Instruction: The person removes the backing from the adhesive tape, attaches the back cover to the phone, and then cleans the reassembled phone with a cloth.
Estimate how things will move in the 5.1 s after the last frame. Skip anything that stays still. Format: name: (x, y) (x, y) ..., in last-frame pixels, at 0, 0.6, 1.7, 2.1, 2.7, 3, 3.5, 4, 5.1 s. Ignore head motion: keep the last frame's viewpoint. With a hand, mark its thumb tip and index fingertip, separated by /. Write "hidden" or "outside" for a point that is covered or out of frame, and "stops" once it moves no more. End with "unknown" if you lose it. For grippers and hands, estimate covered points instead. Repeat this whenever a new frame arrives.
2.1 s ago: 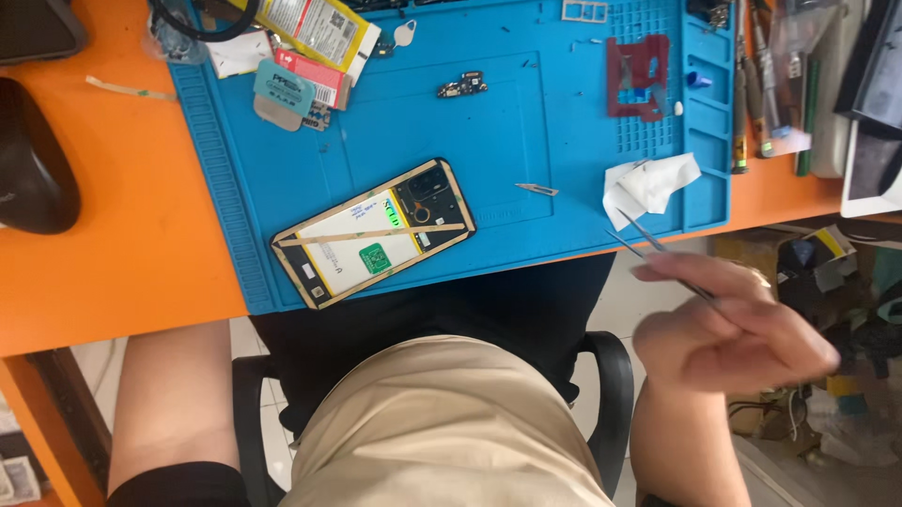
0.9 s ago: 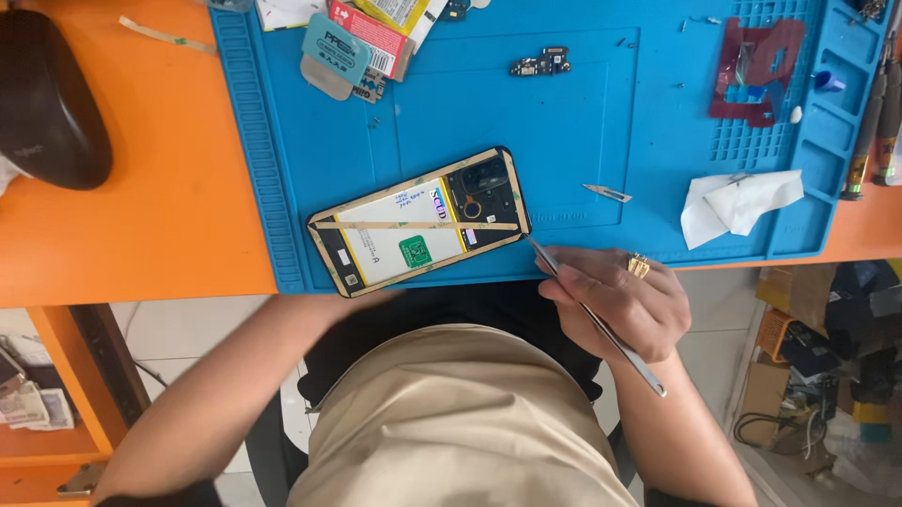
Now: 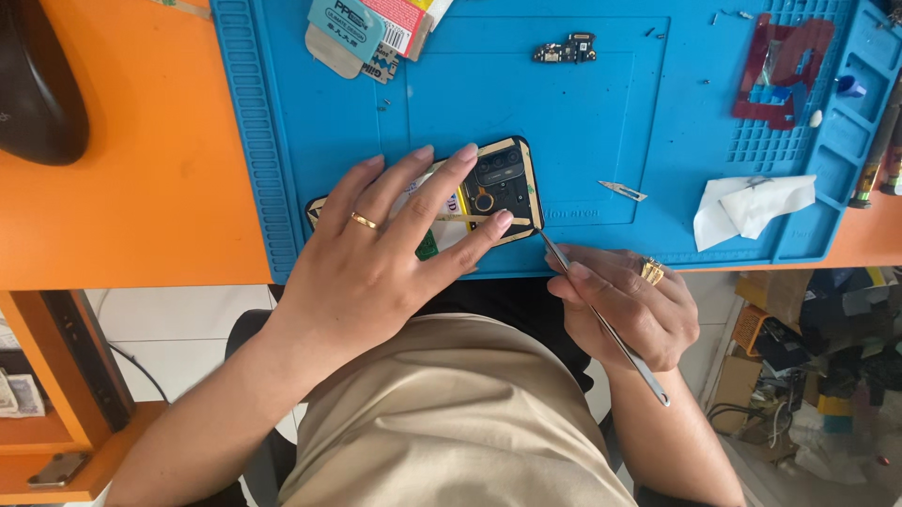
metal tweezers: (603, 320) (615, 325) (609, 338) (615, 334) (665, 417) (645, 368) (583, 341) (581, 338) (597, 333)
short tan tape backing strip: (530, 183) (530, 183) (530, 183) (538, 202) (508, 263) (443, 291) hidden hidden hidden
left hand: (473, 240)/(510, 215) (455, 240)/(511, 226) (476, 256)/(514, 239) (483, 260)/(523, 243) (523, 332)/(526, 288) (435, 287)/(435, 293) (434, 279)/(486, 253) (436, 281)/(500, 242) (440, 279)/(513, 246)
right hand: (555, 289)/(575, 282) (563, 295)/(582, 288) (554, 312)/(573, 301) (560, 299)/(578, 292) (589, 393)/(626, 381) (579, 358)/(603, 331) (531, 310)/(550, 299) (530, 307)/(548, 297) (543, 304)/(561, 295)

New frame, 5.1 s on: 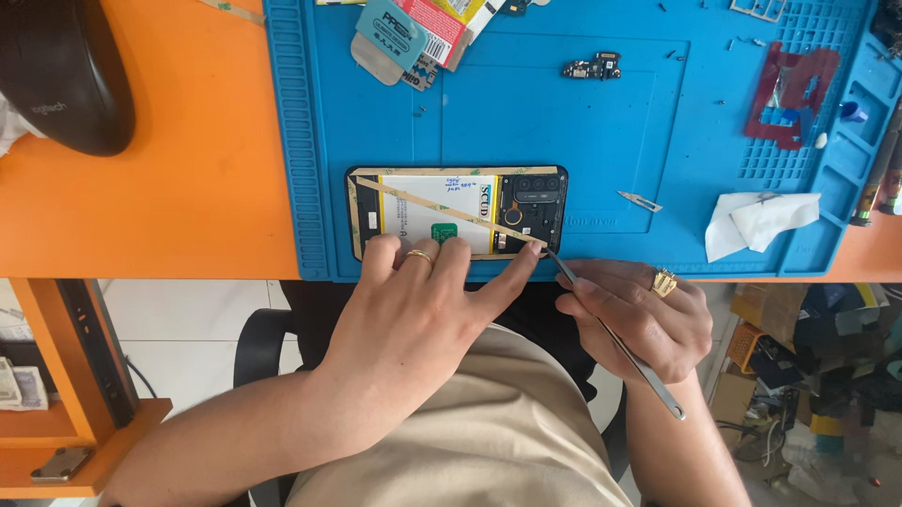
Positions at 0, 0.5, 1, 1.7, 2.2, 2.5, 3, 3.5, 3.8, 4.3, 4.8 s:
metal tweezers: (615, 335) (612, 336) (611, 335) (615, 336) (611, 334) (600, 342) (624, 355) (433, 344) (413, 341) (402, 339) (404, 342)
long tan tape backing strip: (451, 211) (451, 211) (451, 211) (451, 211) (449, 211) (438, 208) (414, 198) (159, 143) (291, 157) (301, 163) (312, 155)
left hand: (461, 279)/(534, 249) (459, 278)/(531, 251) (460, 278)/(533, 249) (457, 280)/(527, 249) (453, 271)/(494, 240) (510, 263)/(517, 231) (395, 230)/(384, 229) (105, 201)/(100, 203) (266, 218)/(266, 223) (339, 221)/(338, 214) (341, 220)/(342, 214)
right hand: (562, 306)/(580, 297) (560, 308)/(578, 298) (557, 306)/(577, 296) (560, 310)/(581, 298) (553, 301)/(576, 297) (543, 310)/(566, 302) (561, 322)/(584, 306) (386, 325)/(394, 307) (370, 328)/(380, 310) (369, 326)/(369, 312) (367, 330)/(373, 312)

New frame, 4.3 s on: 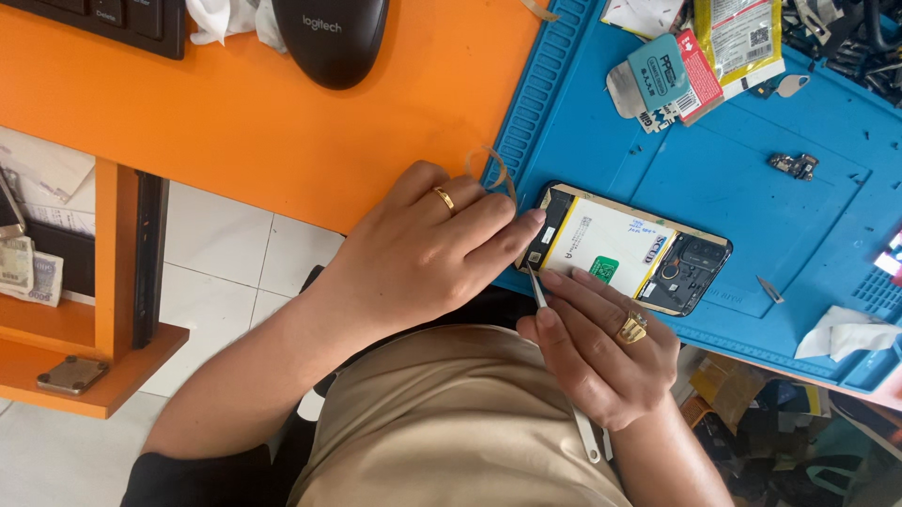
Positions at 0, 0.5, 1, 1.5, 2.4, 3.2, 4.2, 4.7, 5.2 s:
metal tweezers: (562, 363) (561, 366) (559, 368) (547, 370) (558, 372) (559, 375) (562, 378) (576, 371) (603, 382)
long tan tape backing strip: (496, 159) (510, 156) (512, 154) (517, 153) (522, 151) (526, 153) (530, 150) (519, 178) (610, 176)
left hand: (523, 230)/(531, 224) (524, 229)/(533, 224) (525, 231)/(532, 223) (525, 230)/(529, 225) (527, 229)/(524, 226) (528, 231)/(527, 227) (520, 231)/(523, 224) (500, 248)/(513, 248) (541, 236)/(544, 238)
right hand: (516, 338)/(538, 328) (512, 341)/(538, 329) (511, 341)/(537, 331) (507, 337)/(530, 328) (512, 336)/(538, 329) (514, 338)/(540, 331) (519, 339)/(544, 332) (530, 327)/(553, 322) (550, 331)/(583, 331)

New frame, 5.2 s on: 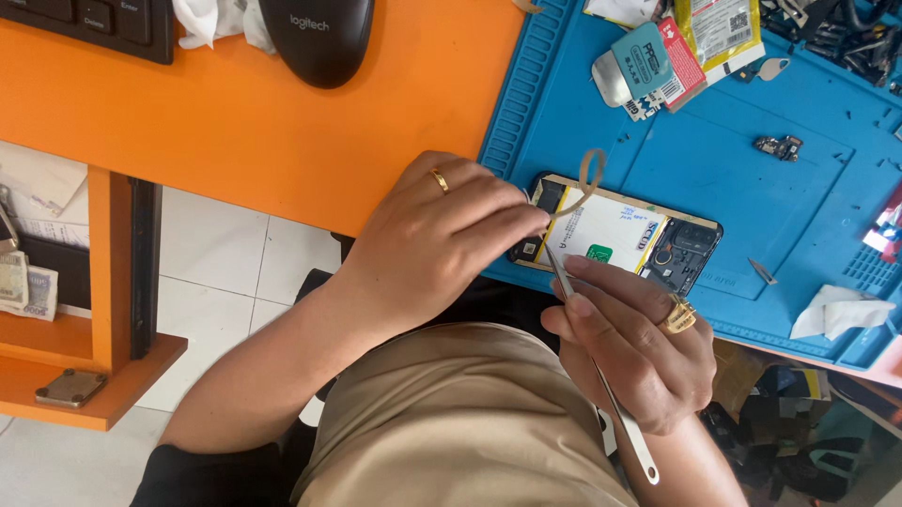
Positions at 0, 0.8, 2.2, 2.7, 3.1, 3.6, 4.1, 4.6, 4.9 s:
metal tweezers: (599, 363) (604, 277) (613, 276) (670, 297) outside outside outside (780, 449) (665, 391)
long tan tape backing strip: (598, 162) (508, 62) (508, 66) (511, 69) (555, 132) (783, 358) (745, 325) outside (524, 40)
long tan tape backing strip: (633, 200) (630, 198) (635, 200) (653, 206) (774, 284) (790, 314) hidden hidden hidden
short tan tape backing strip: (533, 208) (461, 123) (463, 128) (461, 128) (470, 178) (677, 365) (618, 321) (455, 48) (469, 73)
left hand: (533, 224)/(535, 226) (466, 128)/(468, 136) (465, 127)/(469, 141) (465, 130)/(469, 141) (499, 213)/(493, 203) (691, 409)/(713, 401) (625, 348)/(649, 347) (472, 78)/(487, 42) (456, 67)/(481, 80)
right hand: (545, 317)/(577, 314) (550, 229)/(576, 230) (565, 231)/(587, 230) (618, 243)/(642, 243) outside/(869, 399) outside/(848, 496) outside/(749, 478) (711, 406)/(745, 389) (610, 354)/(634, 346)

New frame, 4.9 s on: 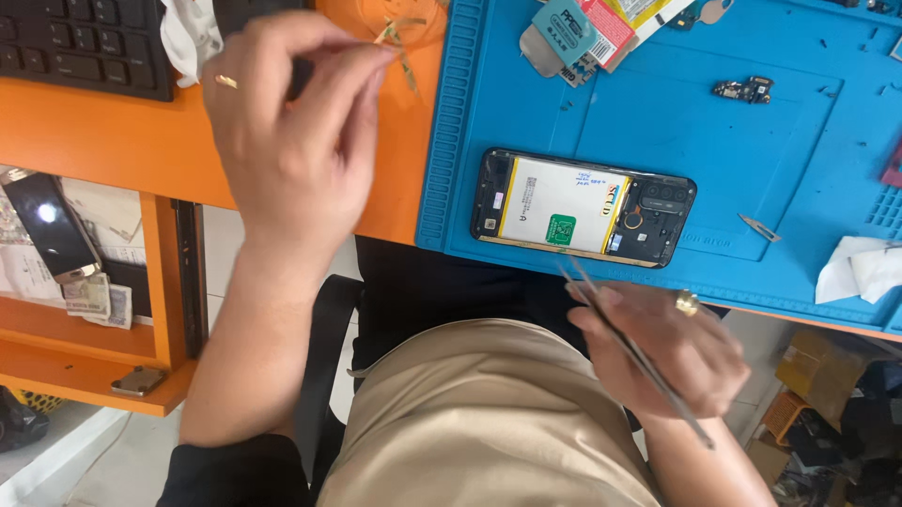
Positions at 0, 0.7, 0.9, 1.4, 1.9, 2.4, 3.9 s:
metal tweezers: (637, 352) (590, 290) (584, 278) (582, 278) (593, 262) (597, 253) (830, 451)
long tan tape backing strip: (569, 251) (569, 251) (569, 251) (569, 251) (551, 249) (548, 249) (624, 412)
left hand: (364, 55)/(386, 63) (445, 179)/(496, 177) (450, 181)/(487, 200) (497, 202)/(483, 168) (495, 203)/(483, 161) (487, 194)/(475, 207) (584, 404)/(593, 389)
right hand: (580, 319)/(603, 309) (530, 271)/(538, 268) (524, 260)/(536, 254) (522, 266)/(535, 259) (531, 245)/(545, 249) (533, 245)/(547, 253) (742, 453)/(715, 418)

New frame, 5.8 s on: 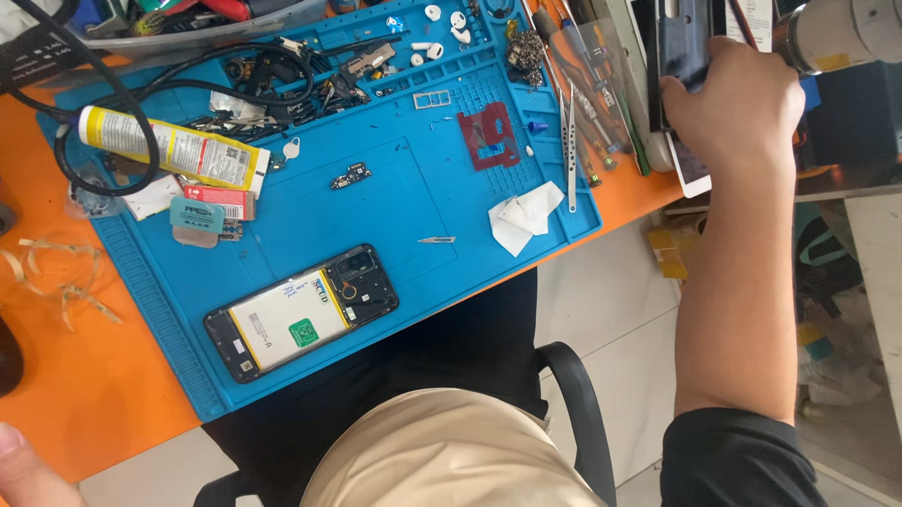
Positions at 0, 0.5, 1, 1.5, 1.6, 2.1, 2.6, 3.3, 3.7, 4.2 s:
dark phone back cover: hidden hidden hidden (705, 45) (709, 44) (734, 54) (554, 153) (401, 205) (182, 455) outside
right hand: (669, 88)/(710, 94) (676, 84)/(740, 62) (687, 91)/(736, 100) (675, 94)/(744, 110) (676, 93)/(758, 85) (769, 78)/(770, 106) (597, 216)/(597, 239) (441, 260)/(432, 257) (276, 472)/(266, 428) (354, 405)/(337, 391)

